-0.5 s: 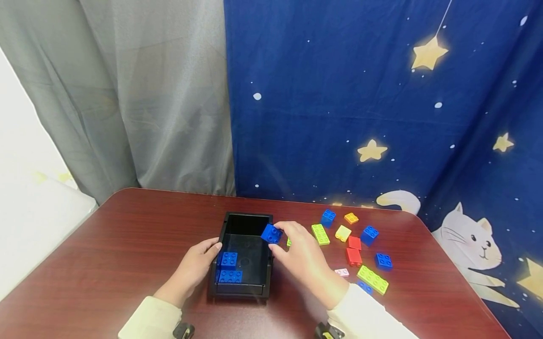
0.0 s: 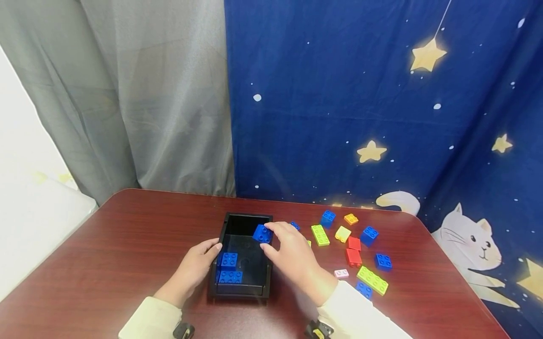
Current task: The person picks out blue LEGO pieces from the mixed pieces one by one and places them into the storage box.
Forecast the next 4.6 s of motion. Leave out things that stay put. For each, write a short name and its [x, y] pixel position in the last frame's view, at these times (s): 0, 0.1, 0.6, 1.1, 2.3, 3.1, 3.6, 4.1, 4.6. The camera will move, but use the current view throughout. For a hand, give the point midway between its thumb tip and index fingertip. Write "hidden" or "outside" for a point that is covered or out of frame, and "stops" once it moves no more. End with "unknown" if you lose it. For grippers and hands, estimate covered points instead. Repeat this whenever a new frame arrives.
blue square LEGO brick: [263, 234] [261, 233] [252, 235] [245, 239] [234, 245] [234, 247] [234, 248] stops
right hand: [258, 236] [256, 236] [247, 237] [239, 240] [229, 245] [232, 250] stops

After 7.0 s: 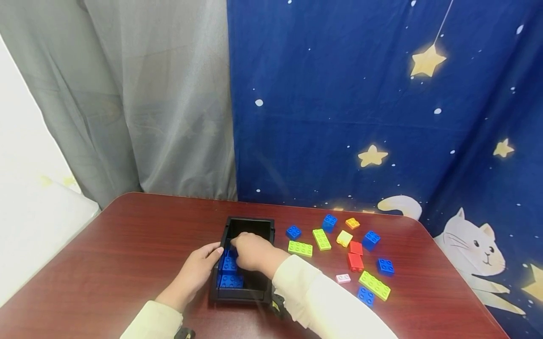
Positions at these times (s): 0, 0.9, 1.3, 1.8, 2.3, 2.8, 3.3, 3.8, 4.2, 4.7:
right hand: [230, 253] [236, 243] [246, 238] [266, 232] [283, 227] [288, 224] [288, 227] [287, 233] stops

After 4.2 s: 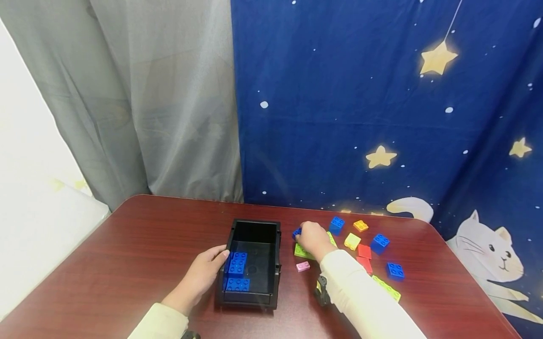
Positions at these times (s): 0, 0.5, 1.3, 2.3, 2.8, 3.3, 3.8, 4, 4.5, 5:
blue square LEGO brick: [298, 234] [299, 233] [295, 218] [269, 231] [261, 238] [255, 240] [249, 238] [247, 238] [246, 240] [243, 244]
right hand: [293, 238] [294, 236] [288, 218] [263, 233] [255, 241] [248, 242] [242, 239] [241, 239] [240, 240] [239, 245]

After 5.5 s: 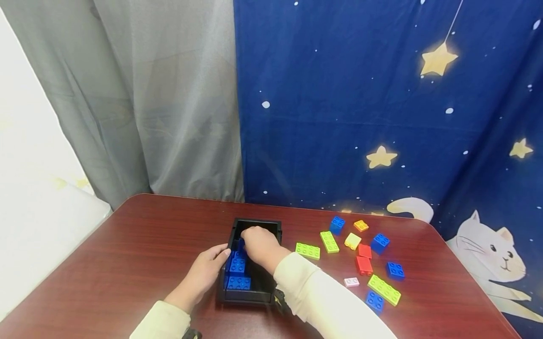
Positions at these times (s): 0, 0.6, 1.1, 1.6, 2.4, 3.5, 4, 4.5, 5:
right hand: [238, 245] [236, 245] [236, 248] [236, 250] [237, 242] [252, 243] [274, 262] [303, 273] [333, 277]

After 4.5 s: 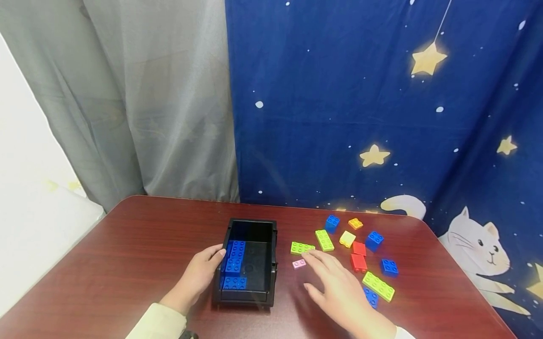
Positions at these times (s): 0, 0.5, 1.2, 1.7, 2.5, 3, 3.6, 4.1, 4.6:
blue square LEGO brick: [371, 298] [371, 298] [371, 298] [365, 298] [363, 298] [363, 298] [361, 294] [350, 278] [331, 268]
right hand: [298, 272] [328, 275] [352, 292] [357, 301] [358, 302] [358, 302] [354, 297] [343, 281] [323, 270]

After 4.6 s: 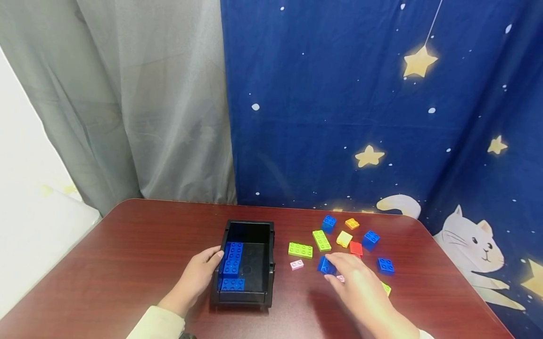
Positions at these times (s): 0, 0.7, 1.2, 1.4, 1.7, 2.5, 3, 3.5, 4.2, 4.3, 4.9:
blue square LEGO brick: [327, 266] [294, 261] [273, 259] [266, 259] [261, 258] [251, 265] [249, 268] [246, 270] [243, 277] [243, 278] [243, 281]
right hand: [321, 269] [289, 264] [268, 263] [260, 263] [255, 261] [246, 267] [244, 272] [245, 273] [243, 274] [242, 276] [241, 284]

